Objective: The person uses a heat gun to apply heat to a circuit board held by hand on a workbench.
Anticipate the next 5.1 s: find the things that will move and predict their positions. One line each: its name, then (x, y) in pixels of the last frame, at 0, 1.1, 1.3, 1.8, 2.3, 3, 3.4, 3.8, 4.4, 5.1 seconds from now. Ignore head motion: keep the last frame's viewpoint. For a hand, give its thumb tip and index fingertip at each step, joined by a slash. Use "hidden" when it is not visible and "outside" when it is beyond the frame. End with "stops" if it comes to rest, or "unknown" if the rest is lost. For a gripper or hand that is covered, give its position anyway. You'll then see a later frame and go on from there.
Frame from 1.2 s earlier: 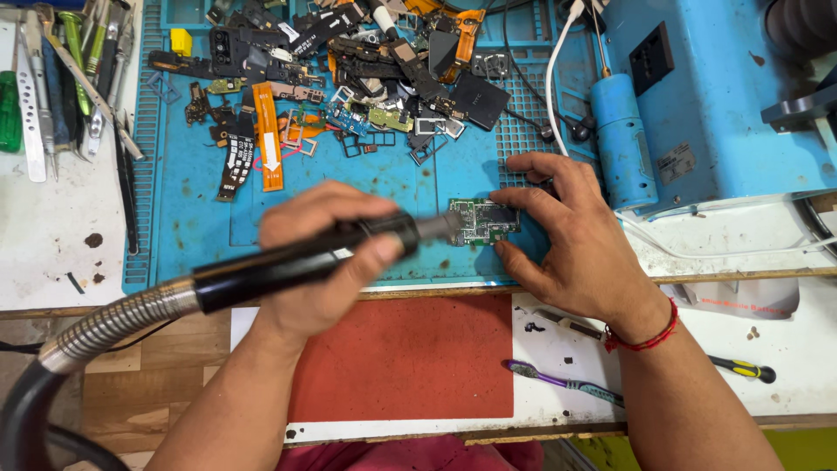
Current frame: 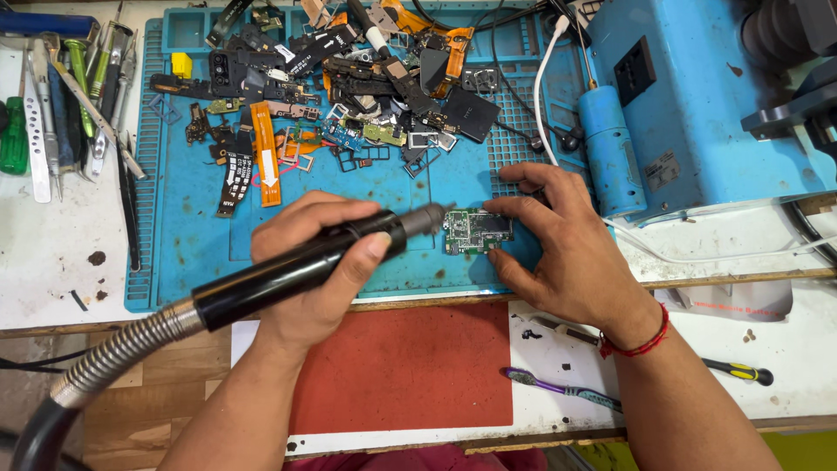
black heat gun with metal nozzle: (314, 260) (318, 278) (318, 276) (321, 273) (315, 265) (311, 264) (307, 266) (304, 272) (306, 303) (309, 298)
left hand: (383, 239)/(372, 211) (393, 268)/(386, 234) (388, 272)/(386, 235) (393, 267)/(389, 232) (386, 250)/(385, 221) (383, 251)/(383, 222) (380, 243)/(373, 214) (381, 259)/(379, 230) (363, 278)/(362, 248) (369, 271)/(363, 241)

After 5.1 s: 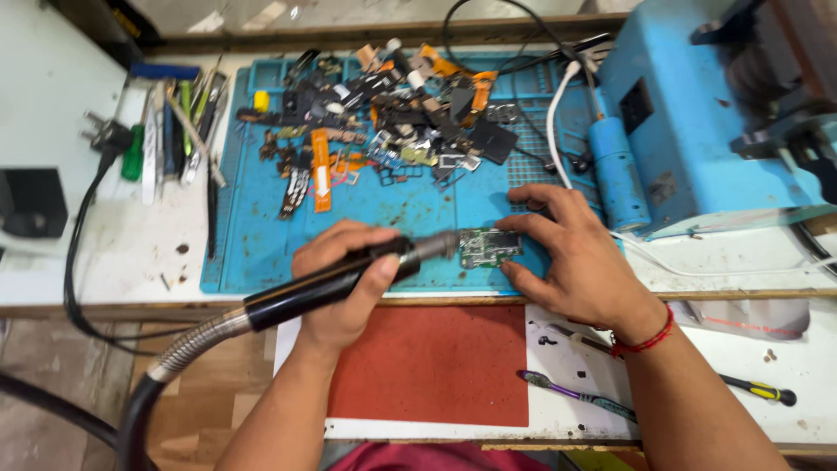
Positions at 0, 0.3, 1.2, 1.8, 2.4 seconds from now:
black heat gun with metal nozzle: (345, 279) (345, 285) (319, 250) (326, 266) (320, 266)
left hand: (396, 258)/(392, 235) (398, 269)/(393, 243) (387, 235)/(379, 219) (379, 248)/(378, 234) (386, 254)/(382, 236)
right hand: (507, 269)/(502, 226) (508, 272)/(502, 225) (488, 254)/(483, 216) (492, 264)/(482, 222) (492, 266)/(484, 229)

